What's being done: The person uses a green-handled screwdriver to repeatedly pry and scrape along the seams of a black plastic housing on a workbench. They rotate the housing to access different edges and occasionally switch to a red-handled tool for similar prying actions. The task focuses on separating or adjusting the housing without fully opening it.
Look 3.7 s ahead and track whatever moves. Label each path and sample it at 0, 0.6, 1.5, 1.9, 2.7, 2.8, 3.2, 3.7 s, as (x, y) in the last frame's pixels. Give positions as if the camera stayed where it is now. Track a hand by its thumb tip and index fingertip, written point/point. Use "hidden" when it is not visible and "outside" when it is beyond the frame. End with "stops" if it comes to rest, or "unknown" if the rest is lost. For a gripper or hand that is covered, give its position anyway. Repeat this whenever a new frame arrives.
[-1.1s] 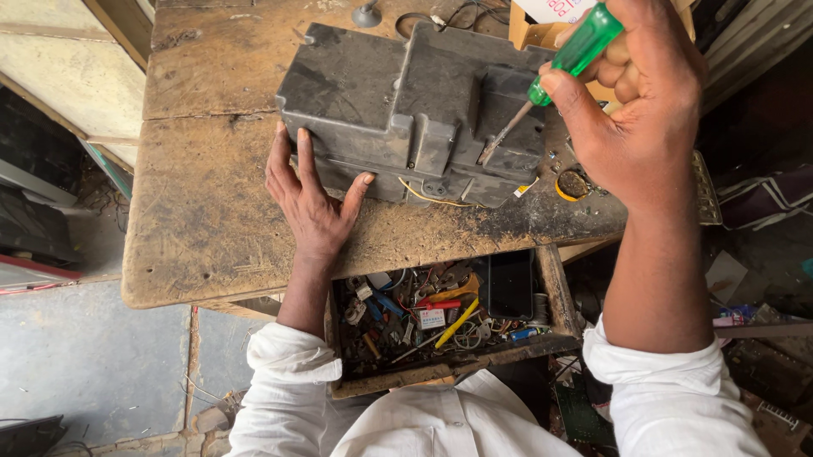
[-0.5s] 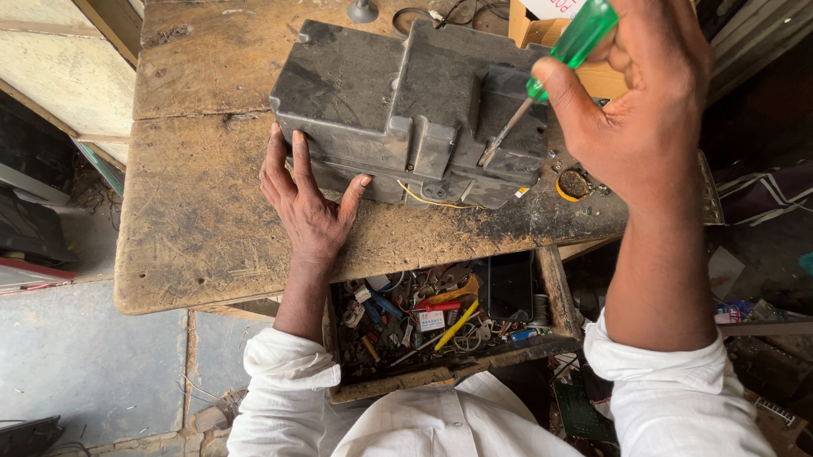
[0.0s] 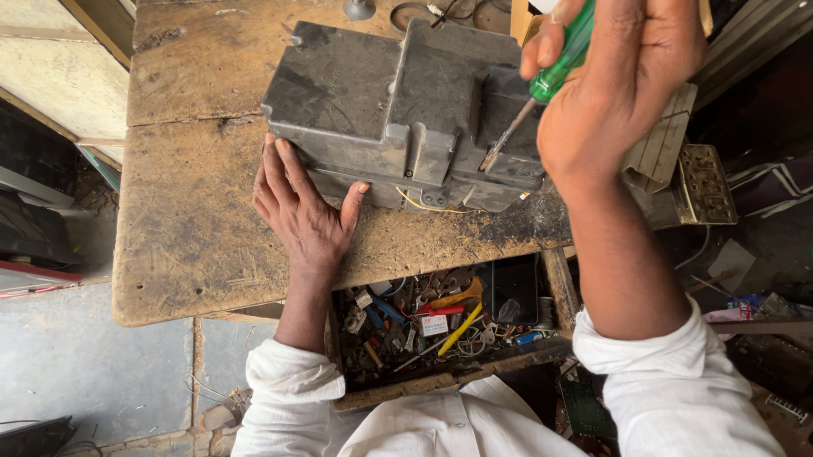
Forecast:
green-handled screwdriver: (544, 86) (537, 94) (549, 78) (534, 69) (530, 73) (543, 79) (541, 72) (544, 81)
right hand: outside/(581, 28) outside/(559, 35) (576, 22)/(574, 2) (575, 26)/(575, 12) (555, 39)/(563, 10) (563, 35)/(572, 5) (568, 36)/outside (582, 41)/outside

